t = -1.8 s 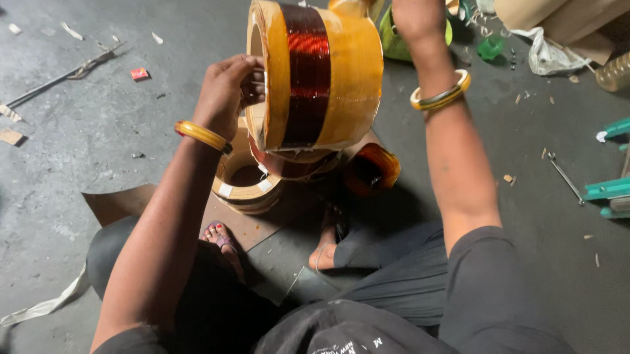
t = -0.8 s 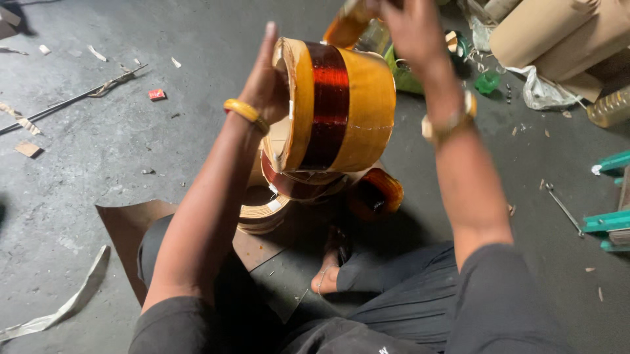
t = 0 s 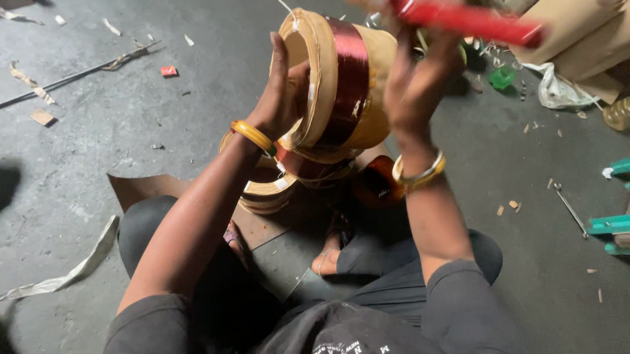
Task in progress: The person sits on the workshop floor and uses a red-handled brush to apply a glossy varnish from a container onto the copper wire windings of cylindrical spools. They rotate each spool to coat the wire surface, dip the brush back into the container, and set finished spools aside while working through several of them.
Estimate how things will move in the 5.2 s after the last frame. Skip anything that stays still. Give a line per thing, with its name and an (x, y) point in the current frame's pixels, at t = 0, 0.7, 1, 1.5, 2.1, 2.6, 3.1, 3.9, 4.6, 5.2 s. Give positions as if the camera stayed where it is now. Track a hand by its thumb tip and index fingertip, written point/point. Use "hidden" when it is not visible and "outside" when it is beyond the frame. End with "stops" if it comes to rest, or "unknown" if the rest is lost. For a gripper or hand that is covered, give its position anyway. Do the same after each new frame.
red-handled paintbrush: (423, 12) outside (437, 188) outside (487, 69) (407, 177) outside outside (473, 62) (379, 182)
paper-wrapped spool with narrow copper band: (333, 87) (385, 74) (384, 66) (377, 69) (378, 71) (377, 69) (362, 73) (372, 77) stops
left hand: (272, 36)/(346, 57) (317, 31)/(337, 44) (324, 39)/(325, 37) outside/(363, 36) (355, 77)/(361, 63) (347, 51)/(360, 64) (272, 16)/(348, 59) (299, 20)/(356, 56) (354, 68)/(367, 62) (312, 37)/(373, 57)
right hand: (392, 44)/(400, 29) outside (429, 171)/(423, 156) outside (459, 78)/(459, 65) (414, 149)/(412, 133) outside outside (446, 82)/(448, 68) (381, 177)/(366, 153)

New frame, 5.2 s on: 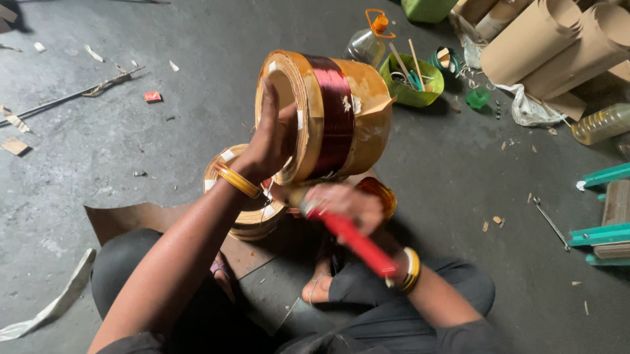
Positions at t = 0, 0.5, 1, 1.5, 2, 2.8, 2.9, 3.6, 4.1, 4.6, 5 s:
red-handled paintbrush: (333, 220) (375, 85) (400, 53) (410, 164) (405, 76) (374, 194) (375, 198) (410, 98) (453, 143) (444, 171) (406, 108)
paper-wrapped spool with narrow copper band: (323, 118) (316, 119) (319, 118) (318, 112) (323, 109) (301, 105) (304, 104) (312, 102) stops
left hand: (264, 83)/(329, 96) (266, 84)/(329, 92) (274, 93)/(313, 93) (274, 90)/(305, 88) (302, 82)/(316, 87) (256, 59)/(255, 59) (251, 67)/(266, 60) (264, 66)/(280, 55) (266, 68)/(286, 57) (265, 67)/(288, 58) (265, 67)/(284, 53)
right hand: (335, 215)/(321, 191) (368, 90)/(364, 76) (385, 76)/(392, 65) (397, 166)/(388, 151) (394, 74)/(397, 66) (362, 186)/(366, 185) (366, 189)/(373, 188) (416, 99)/(407, 85) (438, 142)/(435, 121) (419, 174)/(414, 159) (384, 105)/(388, 90)

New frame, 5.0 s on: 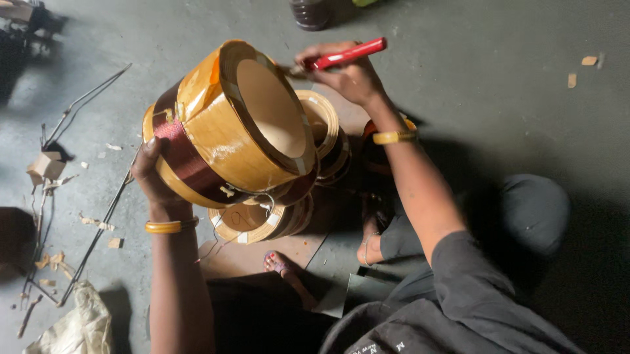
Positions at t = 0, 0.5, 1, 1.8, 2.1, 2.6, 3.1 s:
red-handled paintbrush: (327, 62) (364, 142) (375, 145) (357, 69) (350, 40) (376, 106) (395, 154)
paper-wrapped spool with narrow copper band: (229, 124) (230, 124) (226, 129) (220, 134) (215, 137) (201, 144) (191, 127)
left hand: (152, 142)/(172, 107) (156, 138)/(178, 106) (162, 134)/(185, 105) (163, 126)/(191, 117) (164, 132)/(192, 130) (155, 132)/(175, 122) (240, 143)/(229, 134)
right hand: (303, 75)/(293, 60) (351, 148)/(341, 133) (368, 153)/(365, 131) unknown

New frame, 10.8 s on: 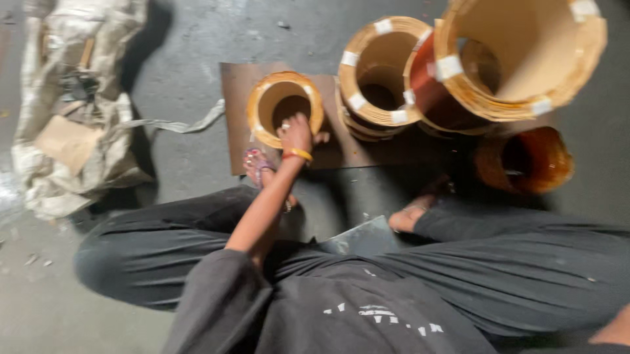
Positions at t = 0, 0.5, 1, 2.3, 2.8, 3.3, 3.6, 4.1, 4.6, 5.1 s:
red-handled paintbrush: hidden hidden (575, 149) (553, 186) (346, 59) (272, 176) (236, 33) (287, 114) (317, 164) (294, 14)
paper-wrapped spool with narrow copper band: (285, 110) (298, 119) stops
spool with wide copper winding: (502, 61) (506, 70) (371, 120) (244, 101) (245, 114) (228, 112) (219, 119) (226, 109) (231, 107) (239, 109)
left hand: (318, 115)/(302, 97) (533, 81)/(534, 74) (355, 50)/(330, 62) (311, 86)/(288, 86) (207, 78)/(249, 88) (185, 83)/(258, 78) (182, 87)/(255, 78) (234, 74)/(249, 88) (235, 71)/(246, 87) (235, 74)/(243, 89)

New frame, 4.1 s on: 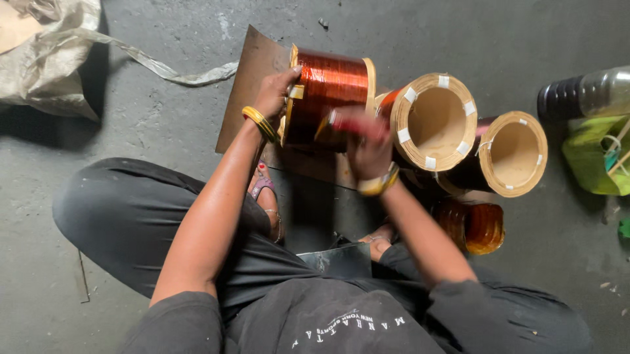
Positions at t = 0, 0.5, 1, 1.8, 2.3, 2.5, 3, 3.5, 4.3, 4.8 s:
red-handled paintbrush: (346, 123) (348, 180) (380, 31) (498, 233) (498, 248) (497, 255) (389, 96) (337, 132) (385, 102) (375, 156)
spool with wide copper winding: (330, 100) (327, 99) (329, 103) (321, 85) (310, 87) (325, 93) (330, 97) (336, 92) (331, 94) (330, 95)
left hand: (304, 56)/(308, 77) (302, 53)/(303, 74) (301, 56)/(300, 74) (302, 72)/(309, 65) (286, 116)/(290, 103) (292, 81)/(313, 78) (268, 34)/(320, 70) (270, 37)/(329, 68) (313, 59)/(313, 72) (308, 59)/(304, 69)
right hand: (346, 126)/(345, 120) (346, 167)/(340, 160) (367, 31)/(374, 24) (492, 221)/(499, 225) (497, 229)/(501, 230) (515, 249)/(509, 251) (376, 88)/(372, 76) (334, 125)/(326, 118) (382, 101)/(379, 96) (377, 148)/(370, 143)

